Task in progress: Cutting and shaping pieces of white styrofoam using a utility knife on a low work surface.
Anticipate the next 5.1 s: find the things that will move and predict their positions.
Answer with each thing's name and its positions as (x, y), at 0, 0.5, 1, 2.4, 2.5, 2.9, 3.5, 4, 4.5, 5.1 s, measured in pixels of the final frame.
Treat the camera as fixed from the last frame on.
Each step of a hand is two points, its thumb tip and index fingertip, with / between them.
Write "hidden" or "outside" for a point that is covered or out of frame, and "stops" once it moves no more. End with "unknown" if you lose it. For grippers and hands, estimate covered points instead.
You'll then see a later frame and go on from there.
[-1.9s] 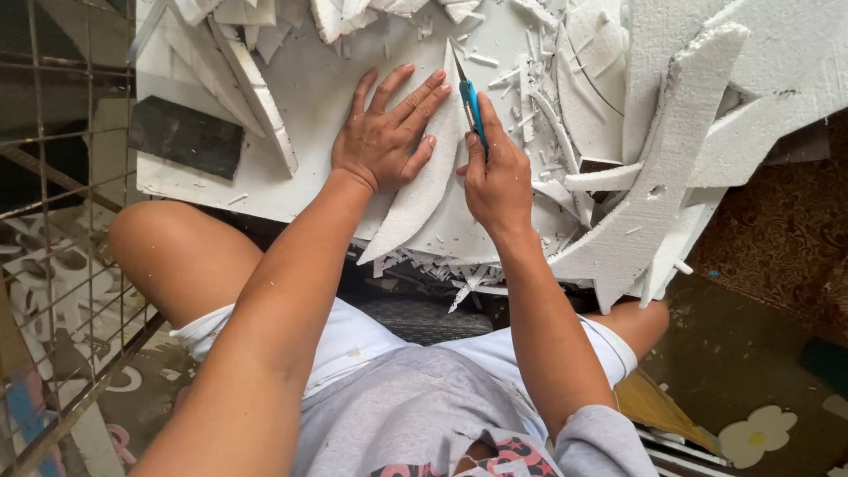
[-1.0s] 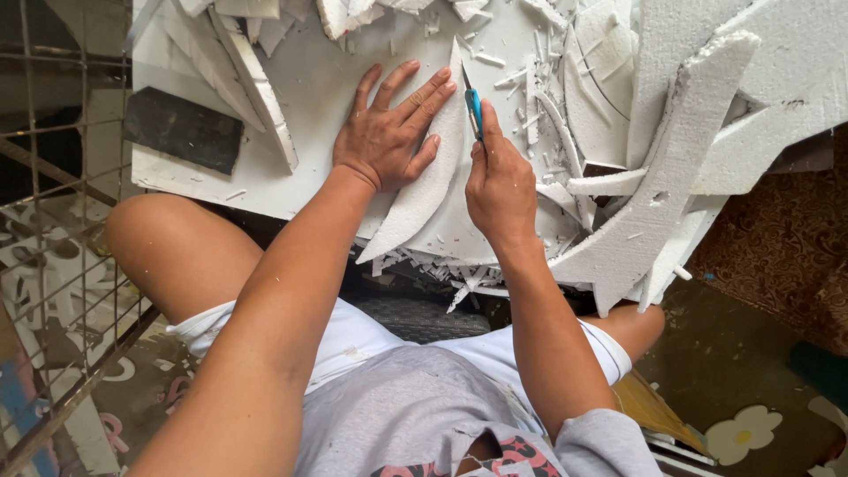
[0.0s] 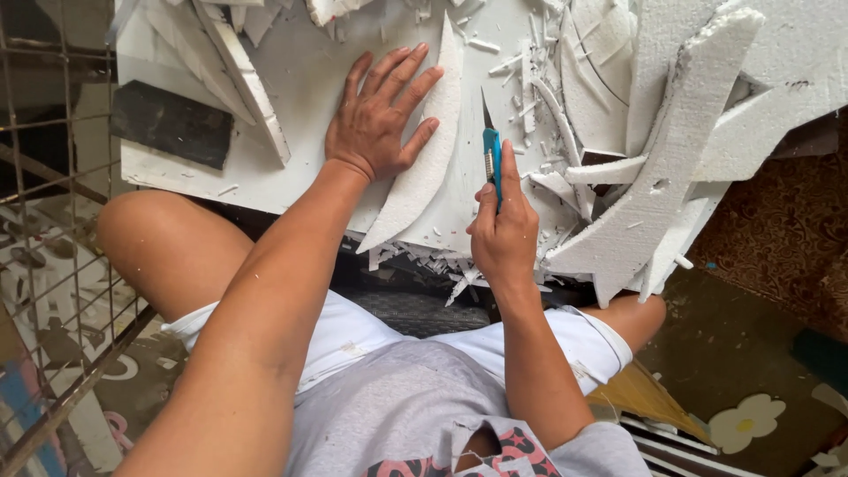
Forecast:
teal utility knife: (492, 150) (469, 133) (465, 133) (461, 155) (460, 181) (470, 136) (461, 137) (458, 154) (444, 224) (481, 176)
left hand: (436, 119)/(440, 69) (437, 129)/(448, 78) (438, 128)/(449, 79) (440, 122)/(443, 75) (439, 122)/(443, 74) (440, 124)/(442, 74) (443, 123)/(442, 75) (443, 125)/(442, 72) (441, 123)/(443, 71) (422, 186)/(434, 126)
right hand: (493, 189)/(508, 142) (468, 174)/(482, 126) (465, 175)/(478, 129) (460, 197)/(474, 152) (461, 222)/(472, 179) (467, 181)/(485, 134) (461, 181)/(472, 131) (456, 199)/(469, 150) (444, 266)/(456, 219) (479, 214)/(499, 167)

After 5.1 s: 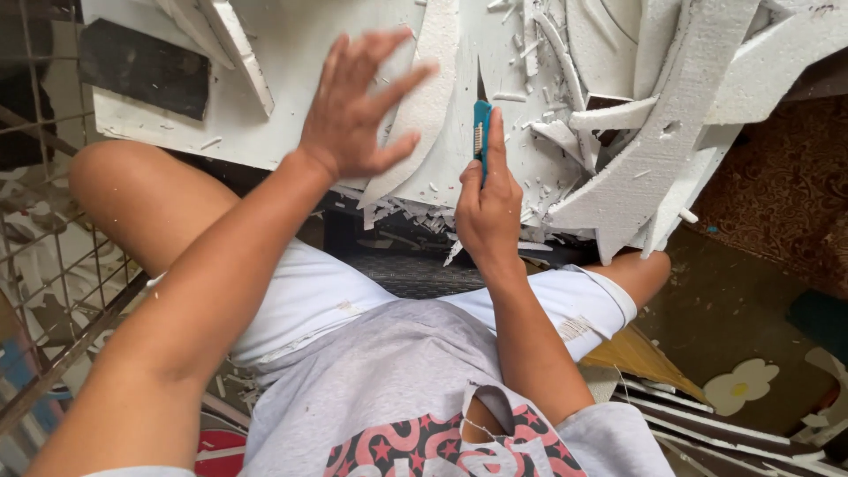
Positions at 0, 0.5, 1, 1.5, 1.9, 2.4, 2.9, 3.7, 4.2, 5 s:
teal utility knife: (481, 123) (462, 110) (460, 105) (455, 119) (447, 178) (509, 57) (512, 50) (583, 71) (567, 53) (495, 135)
curved leaf-shaped styrofoam piece: (429, 90) (432, 89) (434, 88) (433, 90) (434, 88) (429, 74) (453, 91) (452, 102) (458, 104) (434, 67)
left hand: (419, 135)/(430, 67) (436, 135)/(442, 71) (435, 135)/(444, 72) (435, 136)/(445, 73) (433, 137)/(443, 75) (415, 137)/(424, 83) (422, 181)/(414, 150) (434, 190)/(422, 124) (435, 199)/(423, 136) (396, 120)/(380, 44)
right hand: (479, 165)/(500, 112) (462, 156)/(475, 99) (457, 153)/(471, 95) (453, 165)/(467, 109) (448, 225)/(457, 171) (487, 83)/(495, 71) (496, 56)/(489, 50) (539, 69)/(573, 53) (515, 60)/(551, 38) (491, 163)/(504, 125)

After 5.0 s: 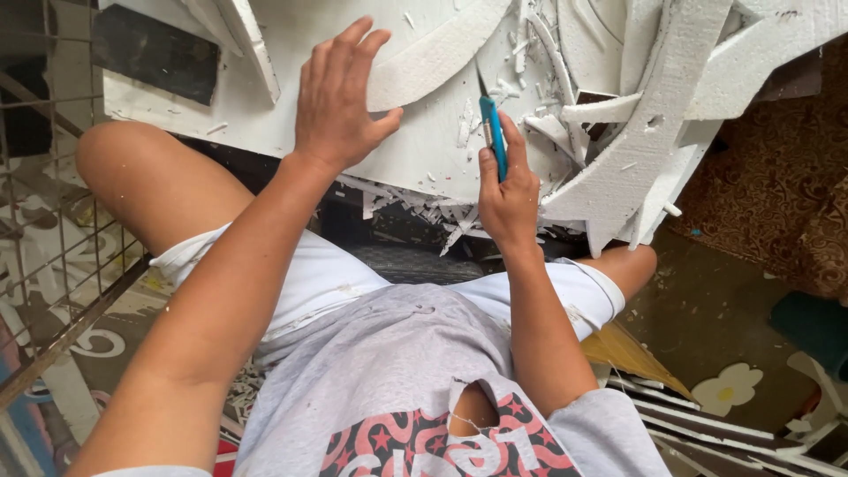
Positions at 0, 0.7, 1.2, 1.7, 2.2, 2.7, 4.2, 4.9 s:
teal utility knife: (492, 125) (437, 105) (432, 102) (422, 103) (417, 104) (411, 102) (483, 158) (587, 122)
curved leaf-shaped styrofoam piece: (435, 60) (437, 59) (439, 57) (434, 59) (433, 59) (432, 60) (456, 47) (429, 47)
small triangular styrofoam tip: hidden hidden hidden hidden hidden hidden (413, 112) (516, 111)
left hand: (397, 110)/(384, 36) (403, 103)/(389, 57) (415, 95)/(399, 47) (417, 99)/(389, 55) (407, 100)/(383, 55) (392, 101)/(384, 58) (426, 134)/(406, 87) (435, 102)/(410, 29)
right hand: (488, 152)/(500, 115) (444, 138)/(444, 93) (440, 141)/(444, 92) (434, 145)/(433, 95) (430, 147)/(428, 98) (424, 147)/(422, 95) (457, 182)/(475, 171) (556, 127)/(575, 129)

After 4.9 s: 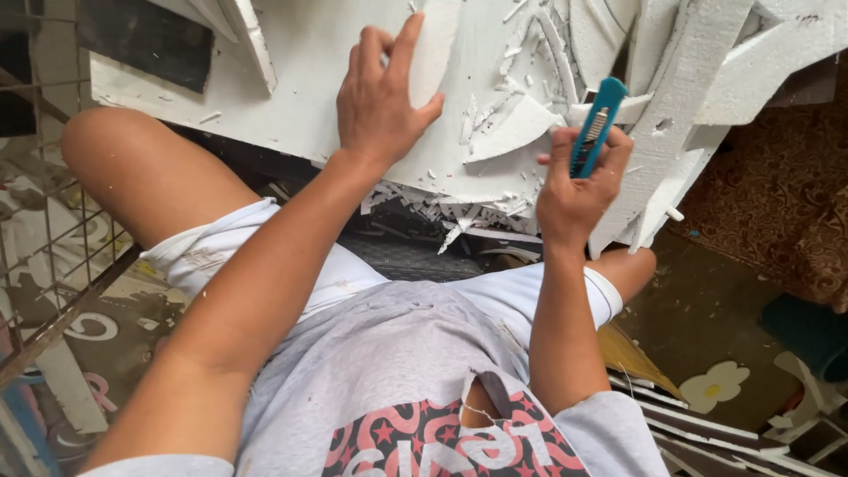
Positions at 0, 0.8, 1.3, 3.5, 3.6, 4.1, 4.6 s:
teal utility knife: (596, 126) (497, 67) (486, 23) outside (477, 3) (472, 3) (470, 7)
curved leaf-shaped styrofoam piece: (435, 40) (442, 28) (436, 9) hidden outside outside outside
left hand: (439, 96)/(416, 19) (447, 70)/(415, 23) outside unknown
right hand: (564, 130)/(584, 133) (456, 91)/(483, 73) (484, 49)/outside (488, 48)/outside (484, 47)/outside (481, 46)/outside (481, 46)/outside

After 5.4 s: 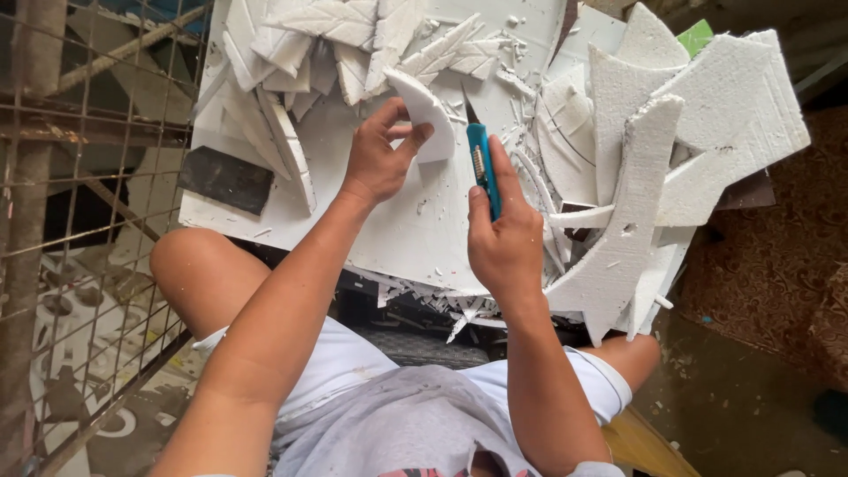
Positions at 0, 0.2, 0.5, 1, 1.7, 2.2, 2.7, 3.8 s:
teal utility knife: (480, 152) (469, 153) (474, 160) (453, 153) (446, 149) (448, 152) (450, 165) (486, 170)
curved leaf-shaped styrofoam piece: (423, 113) (423, 110) (418, 104) (398, 98) (400, 107) (398, 111) (388, 108) (405, 105)
left hand: (434, 123)/(428, 113) (432, 122)/(427, 111) (431, 127)/(419, 117) (434, 126)/(425, 115) (435, 134)/(427, 126) (433, 134)/(425, 126) (428, 134)/(418, 130) (434, 133)/(421, 118)
right hand: (480, 198)/(493, 143) (474, 196)/(482, 139) (478, 199)/(488, 146) (459, 198)/(468, 144) (457, 201)/(457, 142) (458, 200)/(461, 142) (455, 198)/(462, 149) (484, 199)/(500, 154)

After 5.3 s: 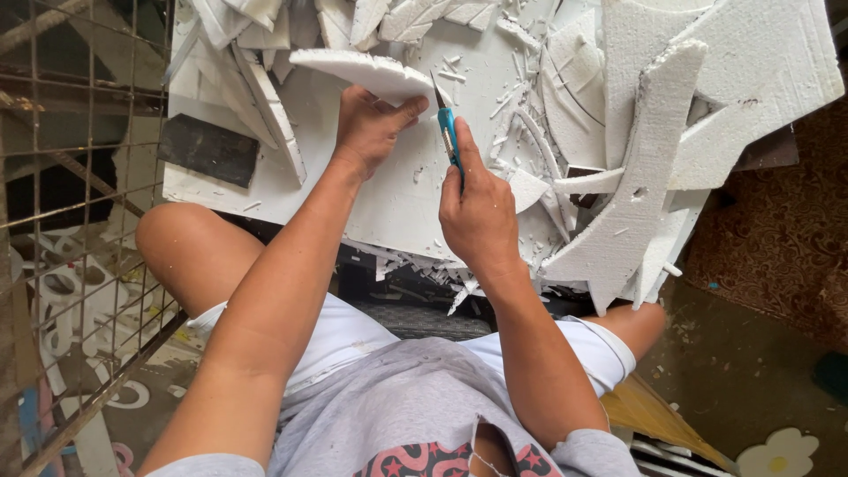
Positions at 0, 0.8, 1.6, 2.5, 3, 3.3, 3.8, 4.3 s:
teal utility knife: (448, 130) (449, 126) (452, 139) (448, 136) (528, 154) (514, 156) (460, 154) (459, 160)
curved leaf-shaped styrofoam piece: (371, 73) (370, 79) (365, 76) (367, 77) (420, 77) (419, 115) (425, 120) (427, 122)
left hand: (430, 97)/(420, 91) (429, 102)/(420, 93) (425, 100)/(415, 92) (428, 101)/(421, 92) (442, 117)/(428, 80) (405, 148)/(402, 138) (391, 134)/(415, 109) (392, 130)/(419, 111)
right hand: (456, 172)/(458, 116) (461, 166)/(464, 113) (456, 166)/(462, 124) (452, 162)/(455, 120) (513, 174)/(531, 142) (511, 189)/(528, 145) (467, 185)/(470, 138) (465, 187)/(466, 144)

